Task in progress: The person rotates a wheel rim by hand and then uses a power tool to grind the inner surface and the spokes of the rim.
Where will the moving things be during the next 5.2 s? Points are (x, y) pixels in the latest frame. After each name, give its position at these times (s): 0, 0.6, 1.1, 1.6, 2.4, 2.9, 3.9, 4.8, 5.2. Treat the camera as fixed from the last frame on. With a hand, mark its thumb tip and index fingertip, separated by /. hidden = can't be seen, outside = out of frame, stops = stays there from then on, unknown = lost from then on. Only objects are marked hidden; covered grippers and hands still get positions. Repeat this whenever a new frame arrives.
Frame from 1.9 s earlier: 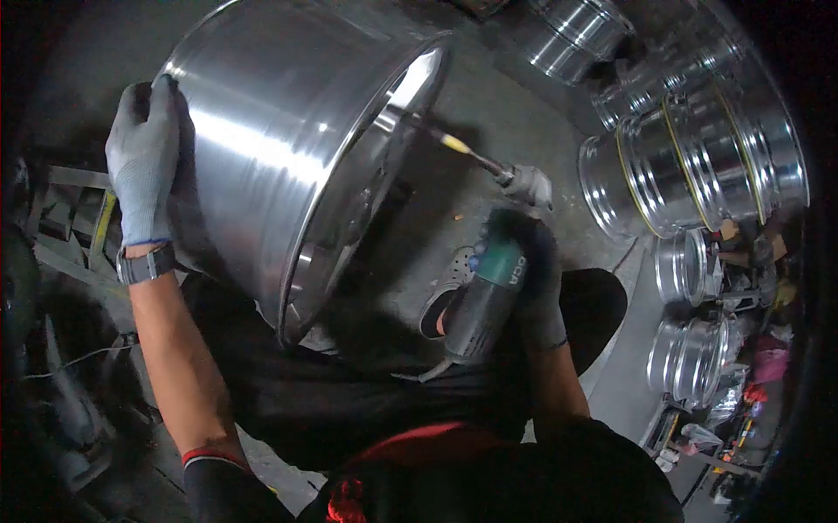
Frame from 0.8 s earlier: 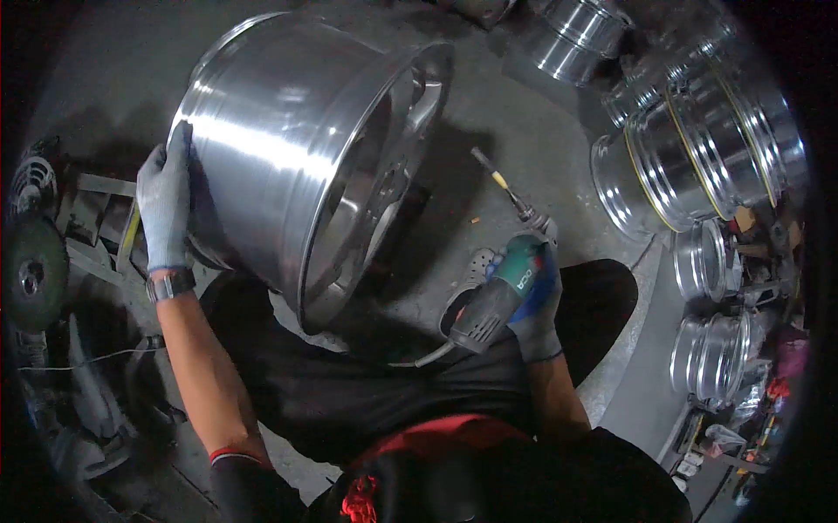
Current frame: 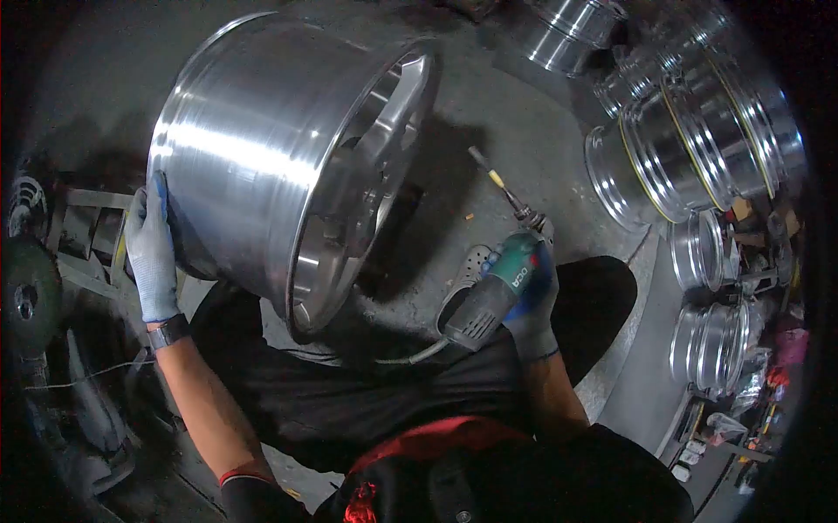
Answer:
large silver five-spoke wheel rim: (291, 163) (293, 166) (293, 167) (294, 165) (304, 141) (301, 169) (297, 185) (305, 173) (301, 174)
green angle grinder with extension bit: (505, 275) (507, 275) (505, 276) (507, 277) (508, 264) (506, 274) (490, 231) (501, 263) (501, 263)
left hand: (156, 178)/(160, 180) (154, 165)/(156, 168) (141, 155)/(143, 143) (161, 146)/(168, 172) (165, 114)/(171, 143) (164, 127)/(166, 132) (173, 177)/(181, 194) (193, 213)/(186, 214) (192, 223)/(192, 221)
right hand: (549, 240)/(518, 232) (550, 241)/(520, 233) (545, 244)/(522, 234) (546, 239)/(521, 237) (543, 232)/(501, 220) (556, 238)/(517, 221) (527, 189)/(491, 172) (549, 232)/(509, 215) (550, 233)/(510, 215)

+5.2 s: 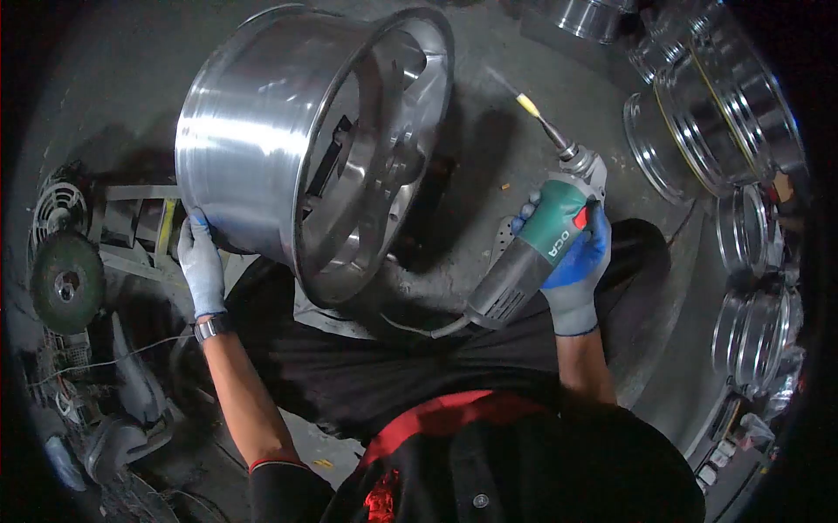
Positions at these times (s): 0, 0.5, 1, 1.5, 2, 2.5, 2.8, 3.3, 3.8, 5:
large silver five-spoke wheel rim: (313, 146) (307, 146) (306, 147) (306, 145) (307, 149) (312, 157) (315, 157) (318, 162) (308, 191) (313, 160)
green angle grinder with extension bit: (543, 235) (542, 234) (540, 238) (545, 239) (546, 241) (553, 249) (553, 249) (556, 255) (556, 250) (549, 162)
left hand: (194, 206)/(199, 205) (170, 144)/(177, 150) (177, 203)/(190, 203) (159, 145)/(168, 143) (165, 185)/(169, 176) (168, 180)/(171, 173) (166, 153)/(172, 145) (169, 153)/(172, 146) (152, 206)/(158, 197) (176, 152)/(172, 147)
right hand: (601, 198)/(552, 176) (599, 197)/(551, 177) (596, 201)/(551, 179) (598, 206)/(553, 181) (597, 207)/(550, 186) (605, 216)/(559, 191) (608, 218)/(560, 195) (609, 221)/(562, 200) (597, 208)/(553, 192) (577, 101)/(536, 103)

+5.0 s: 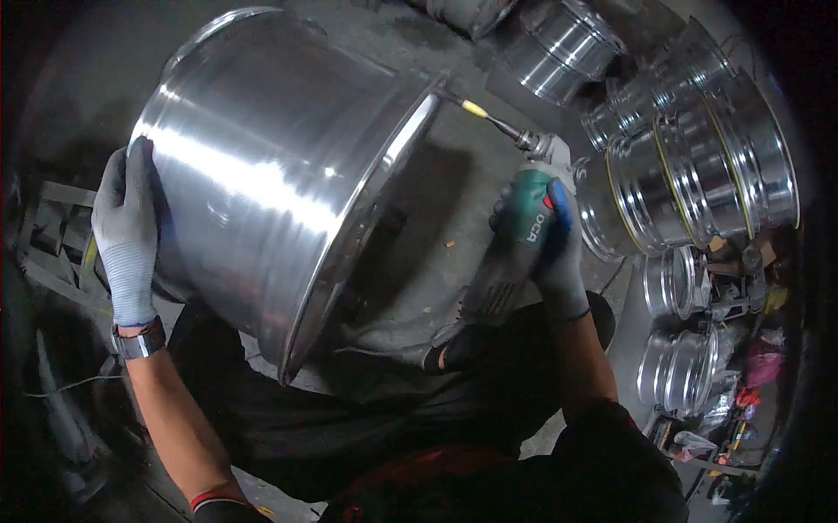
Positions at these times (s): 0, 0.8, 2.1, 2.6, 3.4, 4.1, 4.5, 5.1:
green angle grinder with extension bit: (522, 228) (508, 286) (594, 346) (620, 298) (574, 189) (555, 189) (546, 225) (539, 247)
left hand: (138, 147)/(132, 138) (124, 176)/(119, 166) (304, 446)/(311, 444) (318, 483)/(325, 484) (312, 428)/(321, 432) (297, 435)/(302, 428) outside unknown
right hand: (561, 180)/(521, 171) (563, 242)/(502, 229) (620, 361)/(607, 287) (654, 300)/(626, 228) (589, 186)/(572, 140) (567, 188)/(540, 141) (517, 262)/(535, 210) (494, 310)/(523, 252)

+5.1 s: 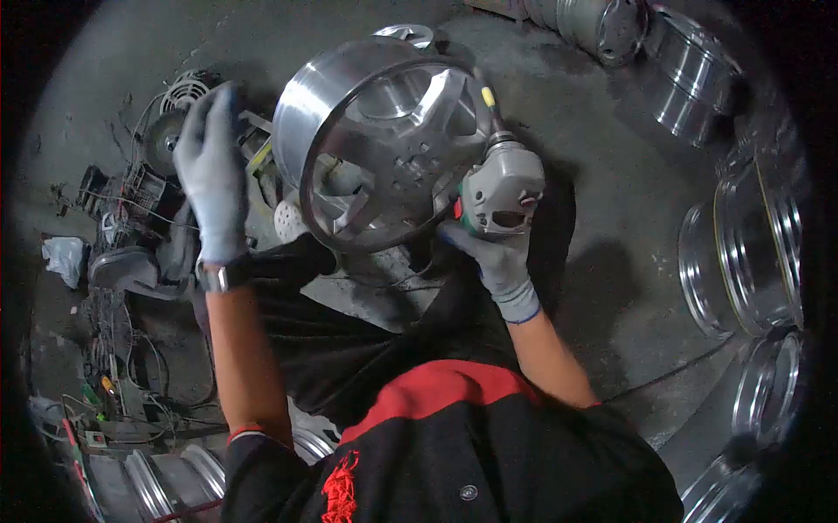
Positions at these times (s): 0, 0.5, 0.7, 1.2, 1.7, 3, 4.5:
green angle grinder with extension bit: (498, 194) (524, 242) (528, 243) (518, 246) (490, 235) (458, 265) (449, 233)
left hand: (221, 93)/(232, 81) (292, 151)/(292, 142) (306, 152)/(304, 145) (304, 176)/(302, 168) (313, 241)/(305, 218) (285, 366)/(275, 366) (410, 452)/(401, 457)
right hand: (440, 233)/(468, 186) (471, 272)/(498, 216) (470, 278)/(498, 219) (461, 285)/(479, 232) (453, 269)/(450, 235) (436, 285)/(431, 271) (449, 257)/(431, 207)

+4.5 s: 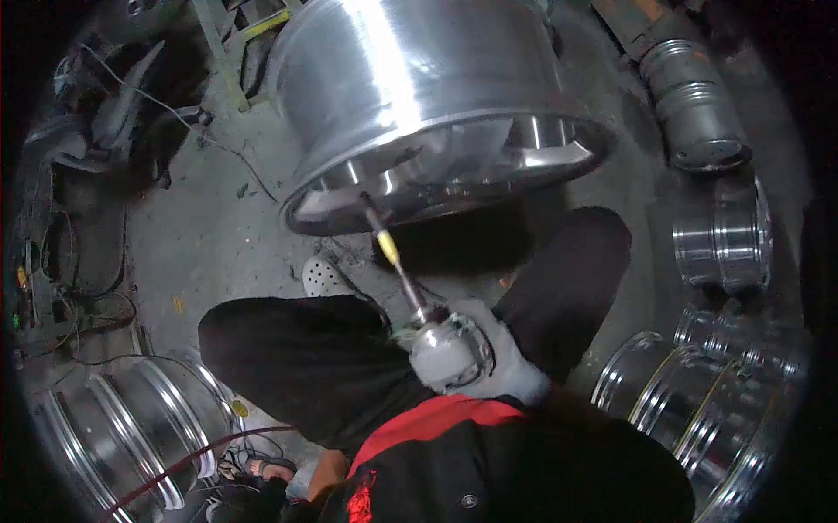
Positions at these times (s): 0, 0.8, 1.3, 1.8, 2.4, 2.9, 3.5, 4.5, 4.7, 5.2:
large silver five-spoke wheel rim: (432, 105) (432, 105) (432, 105) (432, 105) (432, 105) (432, 105) (432, 105) (448, 119) (454, 121) (487, 149)
green angle grinder with extension bit: (445, 350) (446, 338) (459, 340) (441, 355) (378, 396) (362, 357) (358, 361) (348, 359) stops
black metal wheel stand: hidden hidden hidden hidden hidden (379, 236) (414, 231) (421, 248) (427, 248) (422, 257)
left hand: (302, 425)/(292, 424) (294, 407)/(282, 403) (173, 446)/(137, 396) (402, 372)/(385, 324) (432, 413)/(418, 382) (396, 385)/(359, 351) (403, 379)/(362, 336) (396, 373)/(347, 333) (392, 371)/(348, 332) (395, 372)/(355, 337)
right hand: (431, 372)/(440, 306) (435, 359)/(446, 296) (439, 367)/(459, 301) (434, 379)/(445, 318) (425, 393)/(379, 360) (500, 257)/(501, 231) (494, 224)/(492, 215) (484, 254)/(486, 252) (482, 258)/(485, 254) (468, 284)/(476, 281)

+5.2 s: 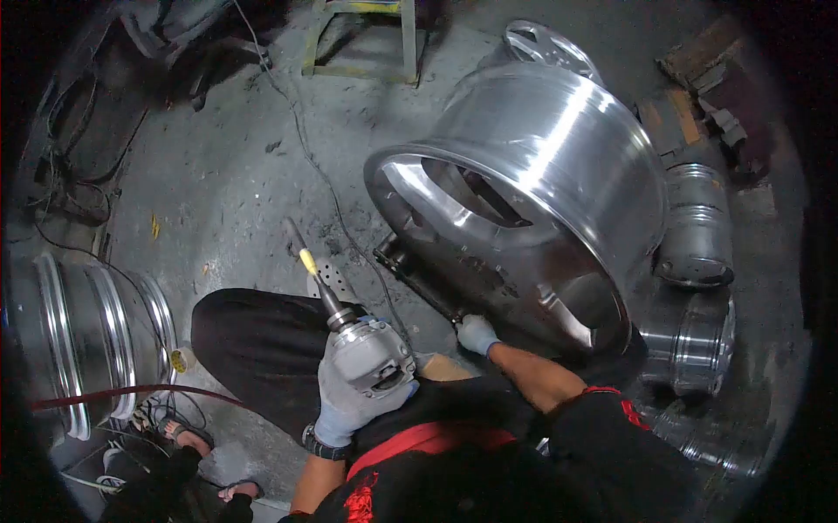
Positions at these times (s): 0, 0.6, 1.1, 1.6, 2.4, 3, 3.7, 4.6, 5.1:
green angle grinder with extension bit: (371, 357) (388, 362) (372, 378) (407, 367) (421, 340) (394, 340) (466, 386) (466, 365) (414, 371)
left hand: (412, 381)/(383, 335) (423, 393)/(385, 330) (390, 436)/(370, 353) (327, 315)/(376, 295) (345, 276)/(395, 270) (363, 312)/(344, 282) (347, 363)/(338, 358) (406, 330)/(397, 325) (339, 363)/(333, 358)
right hand: (456, 323)/(461, 323) (428, 335)/(432, 303) (409, 411)/(394, 349) (438, 393)/(440, 342) (438, 373)/(459, 329) (401, 371)/(408, 317) (463, 418)/(466, 354) (476, 388)/(467, 336) (434, 399)/(439, 350)

